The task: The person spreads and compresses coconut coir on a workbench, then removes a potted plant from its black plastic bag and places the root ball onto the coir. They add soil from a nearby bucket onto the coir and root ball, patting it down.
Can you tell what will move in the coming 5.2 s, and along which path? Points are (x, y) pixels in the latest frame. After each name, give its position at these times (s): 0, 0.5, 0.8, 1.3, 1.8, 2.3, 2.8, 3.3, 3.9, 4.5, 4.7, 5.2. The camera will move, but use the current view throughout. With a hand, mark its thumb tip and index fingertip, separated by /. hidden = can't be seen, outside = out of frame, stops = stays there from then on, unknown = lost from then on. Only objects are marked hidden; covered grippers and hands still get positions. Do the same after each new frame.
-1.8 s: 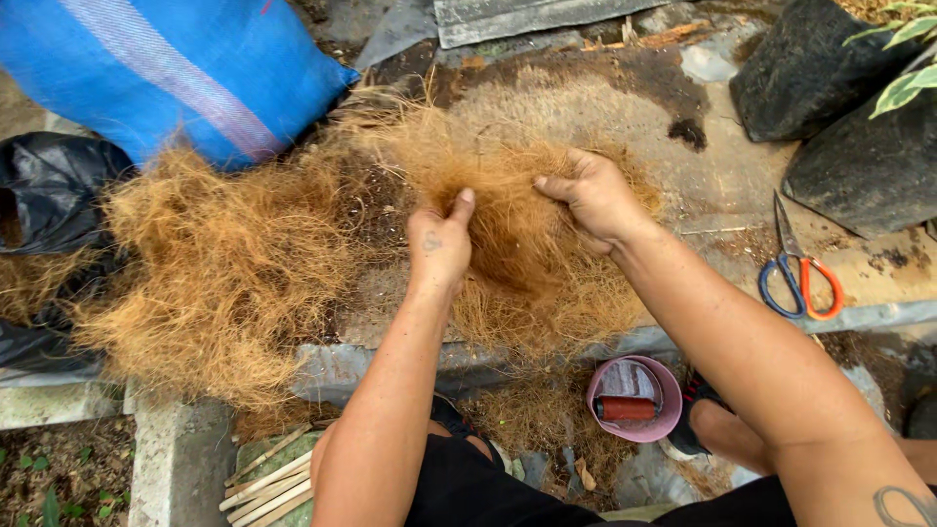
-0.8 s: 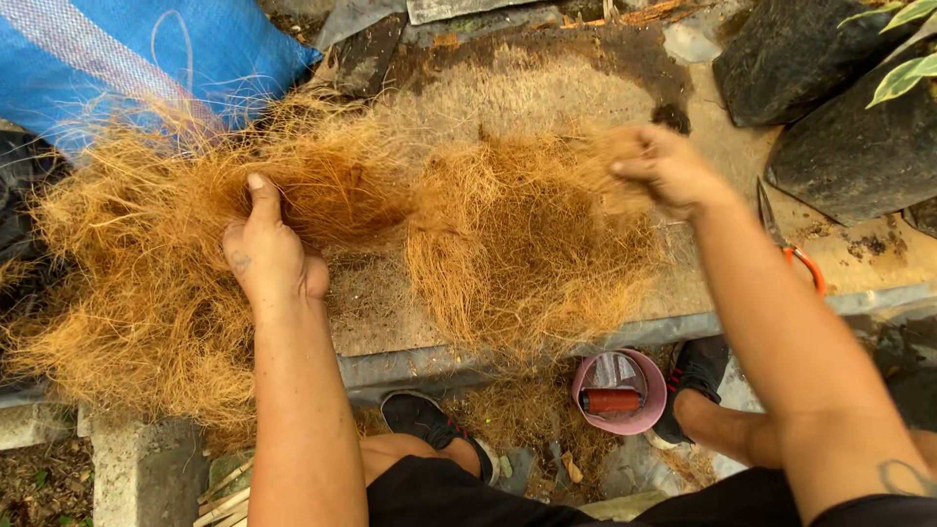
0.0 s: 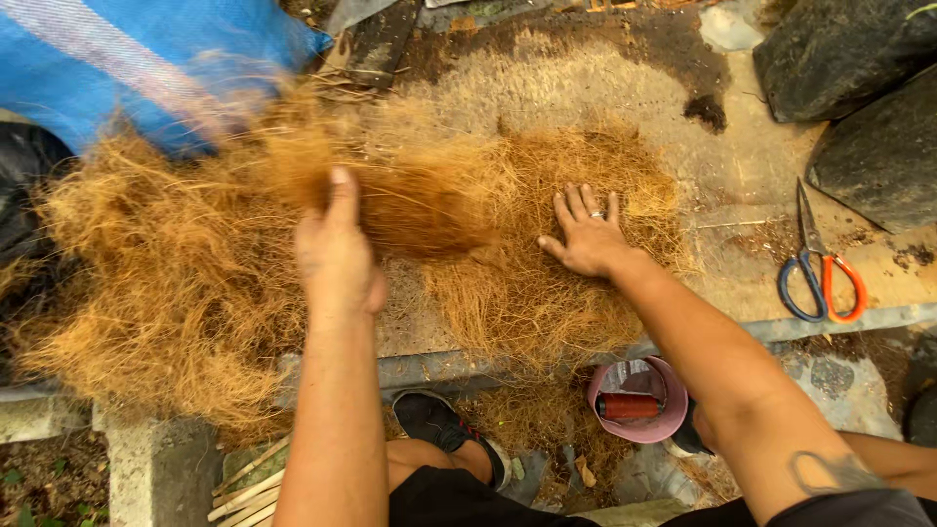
handful of coconut coir: (388, 190) (481, 114) (514, 137) (543, 173) (559, 175) (552, 165) (381, 166) (455, 180) (564, 216) (530, 234) (537, 231) (542, 242)
left hand: (343, 163)/(319, 161) (471, 127)/(434, 133) (486, 132)/(487, 170) (514, 155)/(481, 146) (486, 159)/(493, 168) (556, 195)/(524, 198) (388, 157)/(393, 144) (434, 184)/(444, 179) (532, 249)/(523, 237) (520, 206)/(521, 202) (513, 207)/(510, 185) (533, 214)/(530, 218)
right hand: (541, 230)/(557, 190) (507, 143)/(494, 115) (550, 122)/(531, 104) (579, 167)/(561, 125) (617, 139)/(594, 121) (601, 135)/(583, 114) (782, 27)/(749, 38) (590, 174)/(612, 147) (618, 218)/(608, 203) (559, 216)/(558, 199) (579, 206)/(560, 202) (560, 214)/(560, 211)

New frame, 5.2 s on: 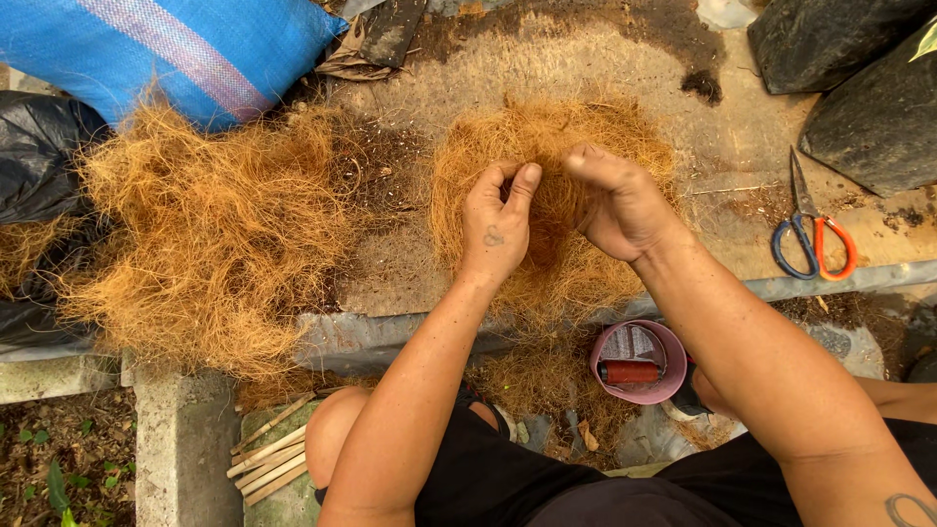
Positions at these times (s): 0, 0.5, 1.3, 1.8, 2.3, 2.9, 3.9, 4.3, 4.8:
handful of coconut coir: (546, 198) (542, 202) (553, 206) (590, 173) (579, 229) (563, 270) (543, 272) (544, 282) (554, 285)
left hand: (537, 170)/(535, 178) (504, 159)/(501, 180) (536, 164)/(530, 175) (558, 173)/(519, 130) (520, 261)/(547, 234) (500, 320)/(521, 291) (544, 314)/(551, 293) (539, 330)/(545, 320) (542, 292)/(536, 263)
right hand: (563, 169)/(563, 167) (562, 163)/(566, 162) (572, 177)/(560, 167) (614, 165)/(606, 145) (612, 228)/(608, 214) (595, 263)/(631, 240) (546, 277)/(548, 273) (547, 261)/(551, 259) (588, 276)/(584, 259)

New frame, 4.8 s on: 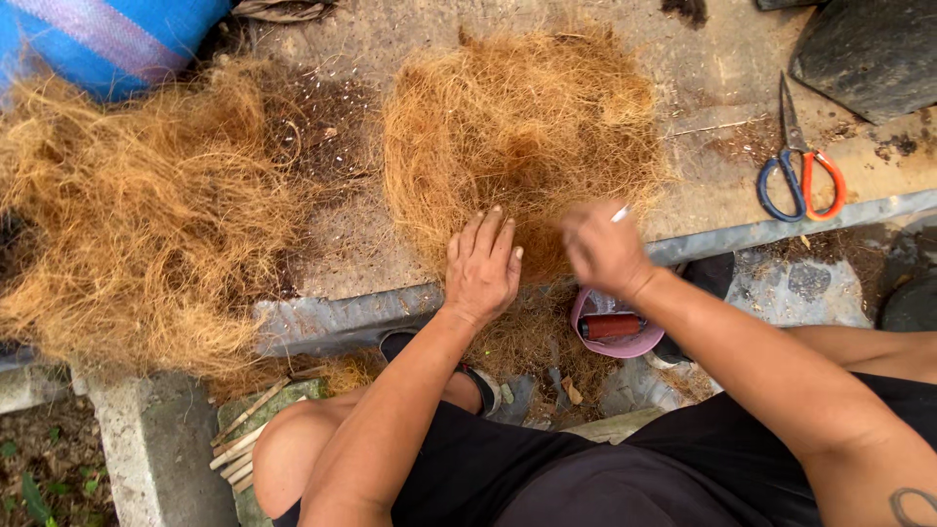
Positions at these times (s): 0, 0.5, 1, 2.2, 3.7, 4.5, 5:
left hand: (517, 253)/(509, 223) (521, 274)/(519, 233) (521, 183)/(497, 138) (523, 182)/(516, 145) (489, 165)/(451, 108) (557, 228)/(554, 163) (561, 233)/(559, 167)
right hand: (565, 234)/(560, 216) (544, 297)/(533, 238) (533, 154)/(542, 125) (533, 184)/(539, 130) (510, 202)/(526, 128) (480, 110)/(480, 97) (462, 106)/(456, 104)

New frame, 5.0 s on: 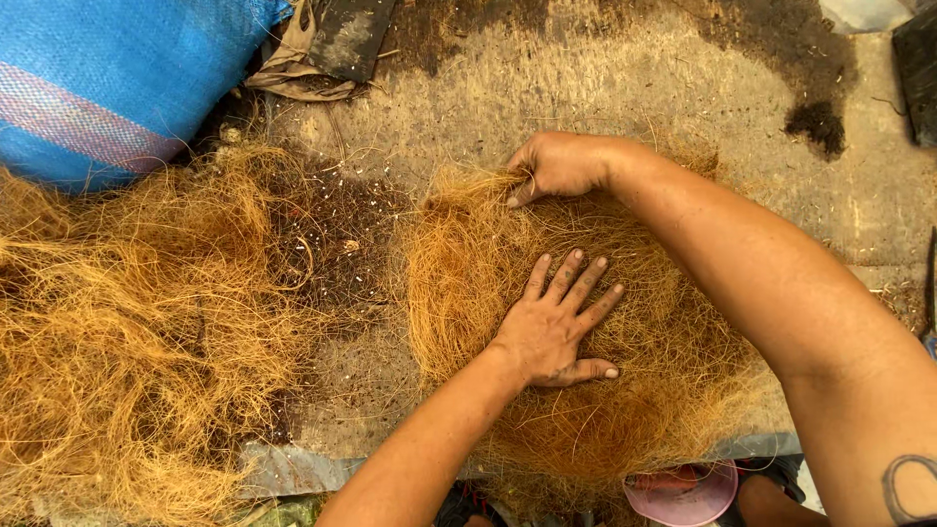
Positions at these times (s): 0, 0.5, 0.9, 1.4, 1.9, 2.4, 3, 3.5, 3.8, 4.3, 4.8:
flat mat of coconut coir: (571, 315) (577, 316) (569, 314) (567, 316) (564, 313) (569, 311) (564, 306) (562, 304) (557, 303) (555, 297) (548, 298)
left hand: (616, 375)/(619, 286) (614, 376)/(613, 285) (643, 291)/(621, 224) (655, 321)/(639, 227) (649, 323)/(638, 230) (652, 330)/(645, 238) (686, 286)/(640, 187) (692, 290)/(645, 185) (707, 315)/(692, 214) (703, 327)/(712, 232) (702, 331)/(711, 238)
right hand: (510, 207)/(502, 194) (543, 176)/(544, 178) (599, 166)/(604, 148) (601, 164)/(600, 153) (588, 196)/(599, 157) (591, 176)/(586, 164) (668, 212)/(673, 190) (707, 188)/(733, 177) (718, 243)/(733, 230) (711, 281)/(730, 281) (732, 311)/(750, 291)

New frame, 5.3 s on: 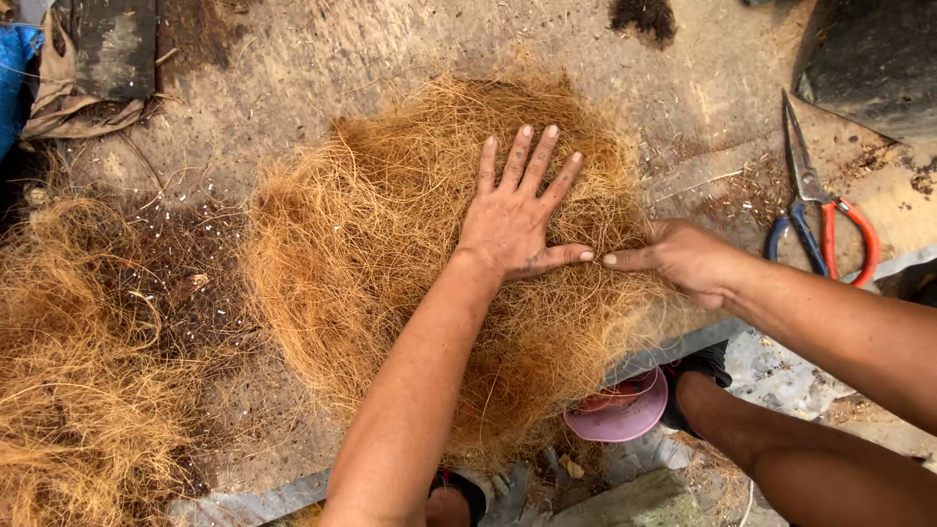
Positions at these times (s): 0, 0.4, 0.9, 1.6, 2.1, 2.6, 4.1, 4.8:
flat mat of coconut coir: (451, 261) (446, 259) (456, 254) (462, 238) (458, 276) stops
scissors with blue and orange handles: (814, 199) (814, 199) (814, 199) (814, 199) (814, 199) (814, 199) (772, 195) (832, 239)
left hand: (592, 257)/(576, 155) (595, 251)/(573, 149) (535, 357)/(517, 251) (456, 383)/(434, 297) (443, 369)/(415, 279) (407, 434)/(391, 355) (443, 376)/(391, 296) (467, 394)/(408, 311)
right hand: (611, 260)/(643, 254) (620, 266)/(648, 247) (615, 291)/(616, 270) (491, 384)/(475, 296) (451, 391)/(434, 289) unknown

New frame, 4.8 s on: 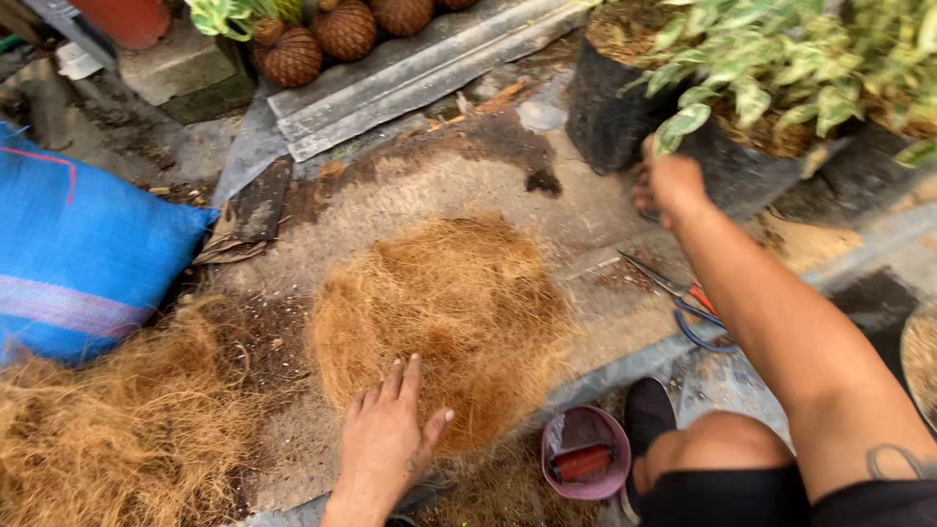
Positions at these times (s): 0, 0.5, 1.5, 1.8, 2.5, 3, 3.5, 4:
variegated plant in black plastic bag: (622, 95) (616, 88) (561, 117) (554, 126) (574, 137) (564, 125) (527, 145) (525, 146)
left hand: (448, 408)/(409, 352) (437, 419)/(399, 368) (534, 139)/(505, 126) (510, 139)/(490, 129) (530, 148)/(508, 138) (510, 133)/(498, 128) (481, 156)/(464, 166) (460, 159)/(473, 159)
right hand: (650, 137)/(646, 167) (686, 60)/(674, 75) (599, 156)/(595, 158) (569, 178)/(561, 206) (578, 179)/(593, 187) (589, 122)/(589, 151) (555, 114)/(560, 111) (625, 187)/(611, 189)

